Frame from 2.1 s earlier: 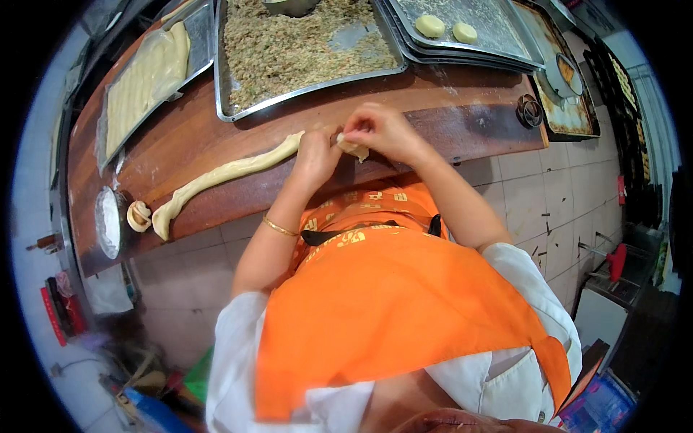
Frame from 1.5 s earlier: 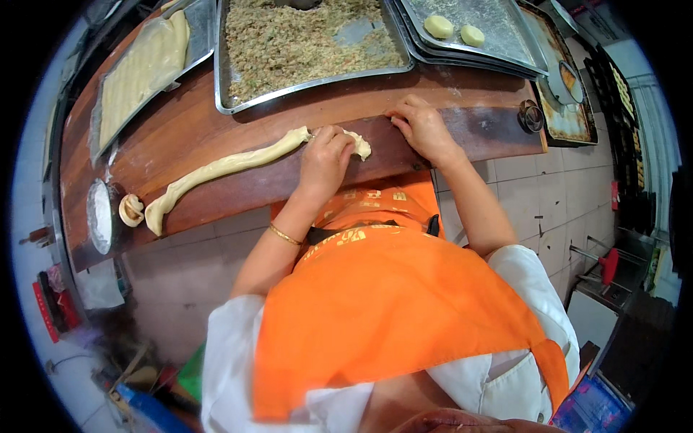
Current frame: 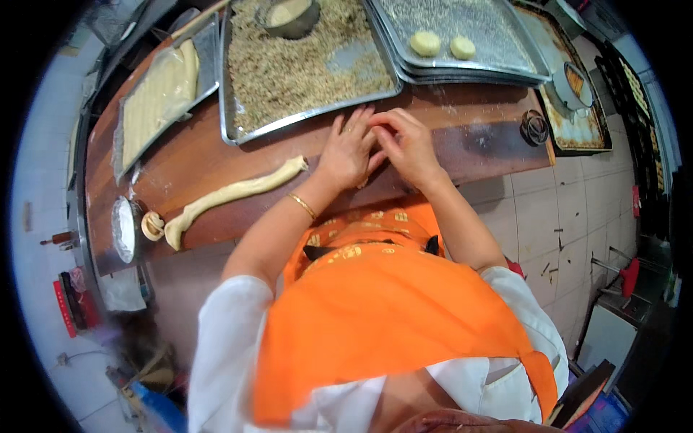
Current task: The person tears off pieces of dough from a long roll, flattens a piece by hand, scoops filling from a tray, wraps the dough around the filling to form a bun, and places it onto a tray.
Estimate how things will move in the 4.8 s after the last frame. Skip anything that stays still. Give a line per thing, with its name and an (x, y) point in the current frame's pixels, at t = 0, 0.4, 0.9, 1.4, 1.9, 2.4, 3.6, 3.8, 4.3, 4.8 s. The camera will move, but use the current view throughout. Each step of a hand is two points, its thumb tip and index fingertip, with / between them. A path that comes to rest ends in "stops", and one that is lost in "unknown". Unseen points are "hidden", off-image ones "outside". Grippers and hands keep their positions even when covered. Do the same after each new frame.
dough piece / round bun: (356, 171) (351, 171) (309, 150) (305, 149) (316, 153) (320, 154) (306, 121) (310, 79) (304, 79) (303, 82)
lump of nut filling: hidden hidden hidden (346, 65) (350, 65) (346, 64) (331, 57) (312, 66) (315, 81) hidden
left hand: (381, 155)/(379, 124) (352, 172)/(353, 153) (316, 140)/(330, 128) (322, 140)/(328, 122) (329, 142)/(336, 125) (329, 143)/(338, 127) (308, 105)/(322, 98) (299, 71)/(313, 64) (301, 70)/(308, 67) (289, 69)/(308, 59)
right hand: (380, 128)/(377, 119) (368, 87)/(370, 81) (325, 94)/(310, 73) (338, 39)/(333, 47) (329, 37)/(331, 56) (330, 44)/(341, 62) (327, 40)/(326, 46) (307, 68)/(299, 48) (311, 78)/(305, 67) (311, 79)/(306, 68)

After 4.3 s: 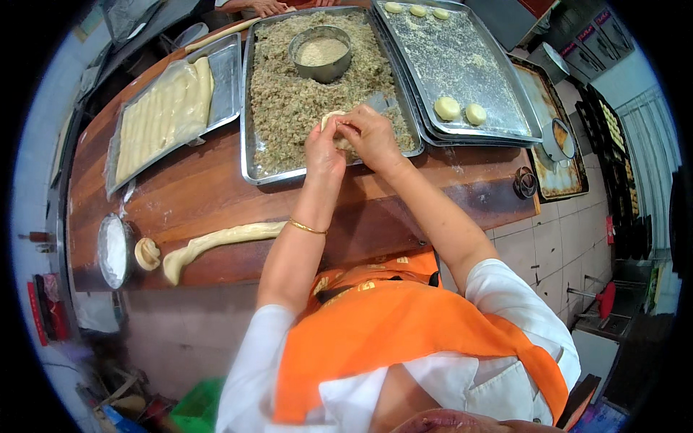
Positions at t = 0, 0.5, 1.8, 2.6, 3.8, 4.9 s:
dough piece / round bun: (339, 130) (342, 134) (345, 128) (347, 137) (364, 166) (375, 182)
left hand: (328, 116)/(334, 114) (321, 115)/(339, 108) (320, 113)/(334, 111) (315, 119)/(336, 120) (336, 154)/(359, 149) (348, 156)/(377, 157)
right hand: (341, 128)/(337, 116) (344, 131)/(341, 118) (355, 109)/(342, 95) (340, 135)/(333, 106) (342, 171)/(333, 141) (366, 173)/(333, 161)

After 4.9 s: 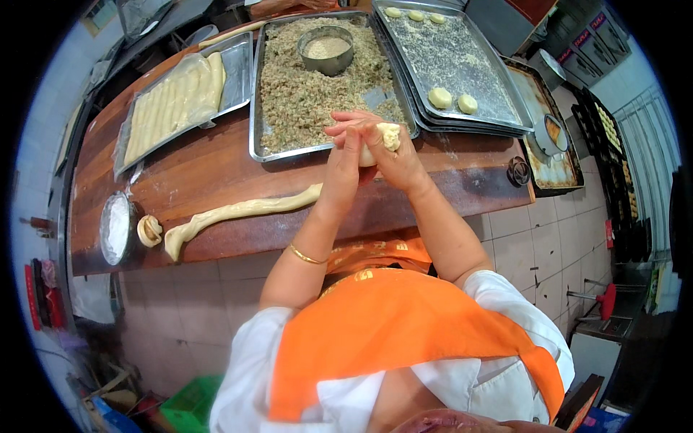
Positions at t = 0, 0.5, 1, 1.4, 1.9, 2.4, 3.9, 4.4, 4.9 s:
dough piece / round bun: (372, 147) (370, 146) (372, 149) (376, 148) (376, 150) (366, 150) (349, 150) (353, 157) (358, 164)
small dough scrap: (390, 135) (399, 129) (403, 131) (407, 128) (406, 130) (395, 128) (374, 134) (375, 144) (372, 154)
left hand: (348, 122)/(374, 129) (354, 133)/(376, 134) (365, 141)/(376, 137) (367, 142)/(374, 136) (374, 145)/(373, 137) (360, 143)/(365, 136) (333, 141)/(352, 137) (333, 137)/(358, 148) (346, 145)/(363, 149)
right hand: (364, 132)/(335, 129) (383, 120)/(338, 125) (389, 110)/(338, 124) (394, 110)/(342, 124) (392, 108)/(341, 129) (380, 113)/(335, 132) (365, 139)/(366, 138) (366, 151)/(366, 145) (372, 162)/(367, 151)

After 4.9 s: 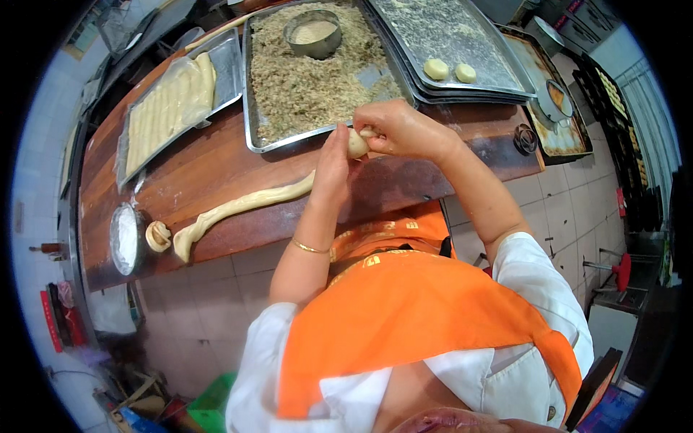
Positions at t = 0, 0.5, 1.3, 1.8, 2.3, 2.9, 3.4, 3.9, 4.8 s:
dough piece / round bun: (356, 144) (382, 153) (366, 165) (366, 169) (372, 161) (486, 67) (485, 71) stops
flat dough piece: hidden hidden hidden hidden hidden hidden hidden (305, 179) (335, 174)
long dough roll: (240, 205) (240, 205) (240, 205) (240, 205) (240, 205) (240, 205) (239, 210) (226, 211) (234, 207)
small dough scrap: (369, 132) (403, 128) (404, 147) stops
left hand: (343, 126)/(361, 128) (385, 165)/(383, 138) (395, 144)/(396, 125) (380, 133)/(383, 124) (373, 164)/(369, 148) (365, 140)/(374, 136) (307, 191)/(301, 169) (302, 192)/(296, 180) (321, 185)/(316, 164)
right hand: (371, 140)/(364, 129) (401, 141)/(387, 126) (436, 155)/(432, 142) (435, 151)/(427, 142) (386, 173)/(383, 146) (477, 75)/(484, 54) (470, 63)/(470, 61) (305, 185)/(297, 172) (335, 176)/(332, 174)

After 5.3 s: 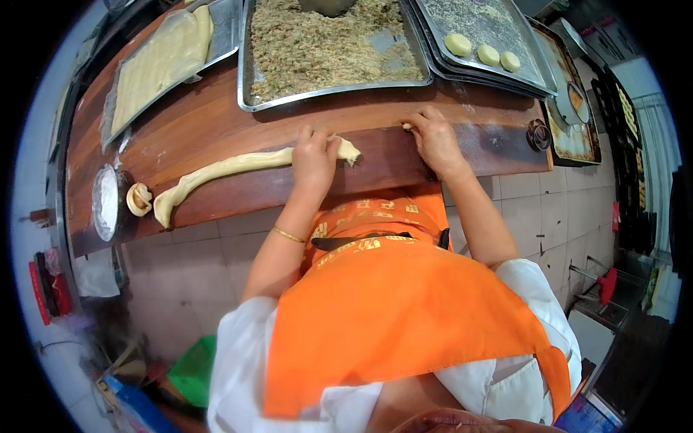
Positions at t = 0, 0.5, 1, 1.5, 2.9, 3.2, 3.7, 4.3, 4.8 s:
flat dough piece: (346, 150) (339, 150) (348, 163) (349, 159) (343, 156) (347, 160) (355, 163) (356, 163) (361, 163)
small dough scrap: (408, 126) (335, 141) hidden hidden hidden hidden hidden hidden hidden
left hand: (335, 141)/(329, 133) (316, 132)/(323, 116) (381, 130)/(381, 103) (382, 136)/(380, 99) (301, 164)/(297, 143) (332, 121)/(342, 103) (386, 139)/(388, 104) (395, 140)/(394, 109) (392, 138)/(389, 109)
right hand: (409, 129)/(405, 119) (345, 133)/(336, 116) (397, 113)/(392, 101) (395, 125)/(391, 113) (339, 148)/(331, 139) (344, 145)/(345, 133) (379, 62)/(376, 60) (363, 53)/(364, 44) (357, 77)/(344, 47)

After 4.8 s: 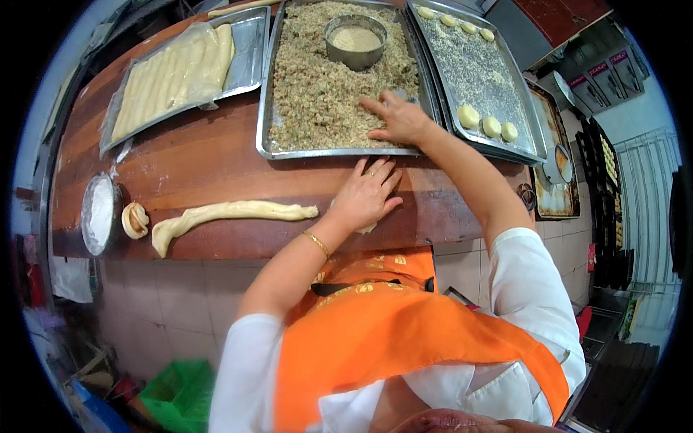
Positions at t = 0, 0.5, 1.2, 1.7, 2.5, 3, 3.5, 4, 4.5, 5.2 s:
flat dough piece: (364, 220) (362, 218) (356, 217) (366, 209) (353, 215) (357, 217) (368, 213) (354, 188) (364, 140) (363, 131)
lump of nut filling: hidden hidden (371, 112) (393, 109) (388, 95) (393, 113) (399, 120) (393, 112) (406, 109) (398, 96)
left hand: (398, 200)/(398, 172) (397, 199)/(398, 173) (391, 196)/(389, 177) (402, 194)/(399, 172) (353, 209)/(356, 192) (355, 211)/(351, 199) (371, 206)/(379, 202) (356, 178)/(364, 174) (362, 127)/(371, 125) (358, 117)/(367, 119)
right hand: (370, 135)/(362, 103) (371, 92)/(368, 95) (379, 87)/(369, 96) (404, 80)/(386, 84) (405, 81)/(387, 81) (399, 89)/(384, 102) (412, 97)/(396, 104) (395, 93)/(381, 106) (413, 90)/(404, 99) (395, 96)/(395, 92)

